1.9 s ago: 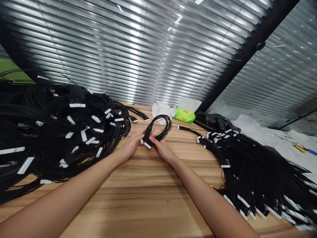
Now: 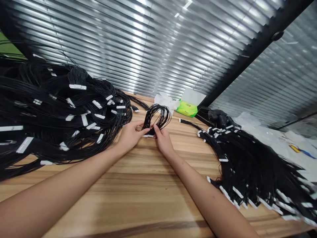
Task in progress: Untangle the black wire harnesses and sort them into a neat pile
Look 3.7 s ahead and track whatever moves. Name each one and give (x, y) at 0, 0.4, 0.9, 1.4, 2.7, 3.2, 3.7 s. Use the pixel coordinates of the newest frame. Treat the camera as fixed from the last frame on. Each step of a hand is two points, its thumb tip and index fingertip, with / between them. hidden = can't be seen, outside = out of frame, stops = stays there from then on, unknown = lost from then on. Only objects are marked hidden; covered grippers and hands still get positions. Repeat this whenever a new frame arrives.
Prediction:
black wire harness with white connectors: (157, 119) (164, 130) (154, 147) (132, 132) (138, 123) (152, 122) (148, 124)
left hand: (151, 130)/(152, 124) (152, 129)/(154, 123) (155, 152)/(156, 148) (140, 119)/(130, 121) (129, 109)/(133, 118) (151, 123)/(146, 132) unknown
right hand: (154, 126)/(150, 128) (148, 132)/(150, 127) (147, 167)/(134, 167) (149, 134)/(141, 126) (145, 133)/(129, 138) (148, 134)/(141, 139) (150, 133)/(136, 135)

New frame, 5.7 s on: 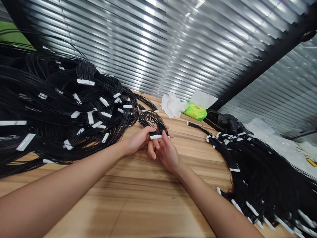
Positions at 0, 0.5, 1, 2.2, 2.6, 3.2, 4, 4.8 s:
black wire harness with white connectors: (154, 124) (150, 120) (151, 119) (167, 122) (166, 124) (170, 120) (167, 113) (160, 126)
left hand: (158, 130)/(170, 131) (156, 127)/(168, 127) (159, 127)/(170, 126) (162, 128)/(160, 130) (162, 135)/(160, 134) (154, 126)/(156, 124) (161, 131)/(164, 133) (163, 130)/(160, 130)
right hand: (165, 128)/(158, 148) (158, 132)/(152, 145) (162, 130)/(155, 140) (171, 130)/(165, 139) (171, 132)/(166, 140) (178, 137)/(170, 145) (181, 135)/(176, 148) (171, 140)/(164, 150)

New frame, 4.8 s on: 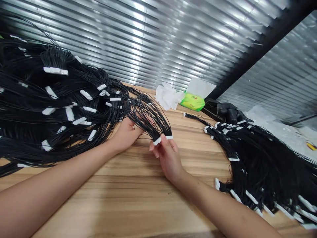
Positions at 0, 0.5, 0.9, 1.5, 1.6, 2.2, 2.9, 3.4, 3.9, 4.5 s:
black wire harness with white connectors: (150, 119) (152, 118) (154, 118) (163, 116) (163, 116) (165, 116) (150, 111) (152, 111) (147, 118) (147, 117)
left hand: (153, 124)/(151, 124) (156, 121)/(152, 125) (154, 125)/(155, 125) (156, 129)/(155, 128) (156, 129)/(155, 128) (152, 127)/(142, 132) (147, 119)/(138, 107) (149, 119)/(152, 120) (154, 124)/(153, 125) (155, 122)/(150, 123)
right hand: (162, 134)/(156, 145) (161, 137)/(154, 148) (161, 140)/(157, 151) (170, 130)/(162, 140) (170, 130)/(163, 140) (173, 126)/(168, 133) (164, 133)/(163, 146) (167, 128)/(164, 137) (160, 133)/(153, 146) (159, 132)/(152, 145)

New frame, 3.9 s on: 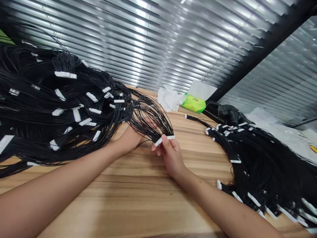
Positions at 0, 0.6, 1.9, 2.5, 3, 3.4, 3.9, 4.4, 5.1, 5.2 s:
black wire harness with white connectors: (150, 119) (151, 118) (166, 117) (165, 121) (158, 113) (152, 114) (159, 109) (154, 118) stops
left hand: (157, 125)/(155, 126) (158, 123)/(153, 125) (156, 125)/(155, 124) (157, 128)/(155, 128) (149, 121)/(145, 131) (152, 120)/(151, 125) (145, 127)/(147, 119) (155, 119)/(150, 120) (159, 125)/(155, 123) (160, 131)/(158, 130)
right hand: (163, 134)/(155, 146) (162, 133)/(155, 145) (173, 128)/(167, 136) (171, 128)/(165, 138) (172, 127)/(169, 133) (170, 133)/(168, 147) (172, 126)/(172, 133) (166, 131)/(160, 142) (165, 133)/(158, 144) (163, 134)/(156, 145)

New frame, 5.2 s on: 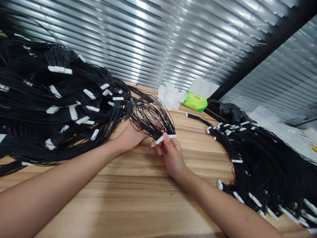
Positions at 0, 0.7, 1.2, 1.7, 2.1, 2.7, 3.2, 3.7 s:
black wire harness with white connectors: (153, 118) (162, 115) (167, 114) (165, 114) (164, 115) (161, 119) (163, 113) (140, 124)
left hand: (161, 130)/(158, 128) (161, 127)/(160, 127) (156, 128)/(159, 126) (155, 129)/(160, 129) (156, 128)/(160, 129) (155, 130)/(154, 131) (148, 118)/(146, 126) unknown
right hand: (164, 133)/(157, 145) (170, 131)/(165, 143) (174, 127)/(166, 136) (171, 128)/(165, 138) (171, 127)/(164, 137) (167, 127)/(162, 138) (174, 124)/(172, 129) (166, 133)/(164, 150)

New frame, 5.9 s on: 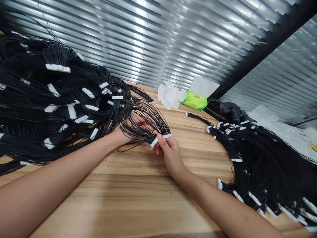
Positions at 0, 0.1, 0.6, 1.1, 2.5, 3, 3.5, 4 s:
black wire harness with white connectors: (145, 123) (146, 122) (167, 113) (163, 115) (149, 117) (143, 123) (155, 116) (165, 114)
left hand: (156, 127)/(154, 129) (157, 130)/(157, 131) (154, 121)/(158, 122) (156, 127)/(159, 127) (153, 124)/(155, 125) (148, 118)/(149, 118) (151, 115)/(152, 116) (155, 124)/(156, 122)
right hand: (158, 133)/(154, 147) (159, 132)/(156, 146) (173, 124)/(168, 132) (170, 126)/(165, 136) (169, 125)/(165, 139) (162, 131)/(158, 143) (168, 127)/(164, 135) (172, 125)/(166, 133)

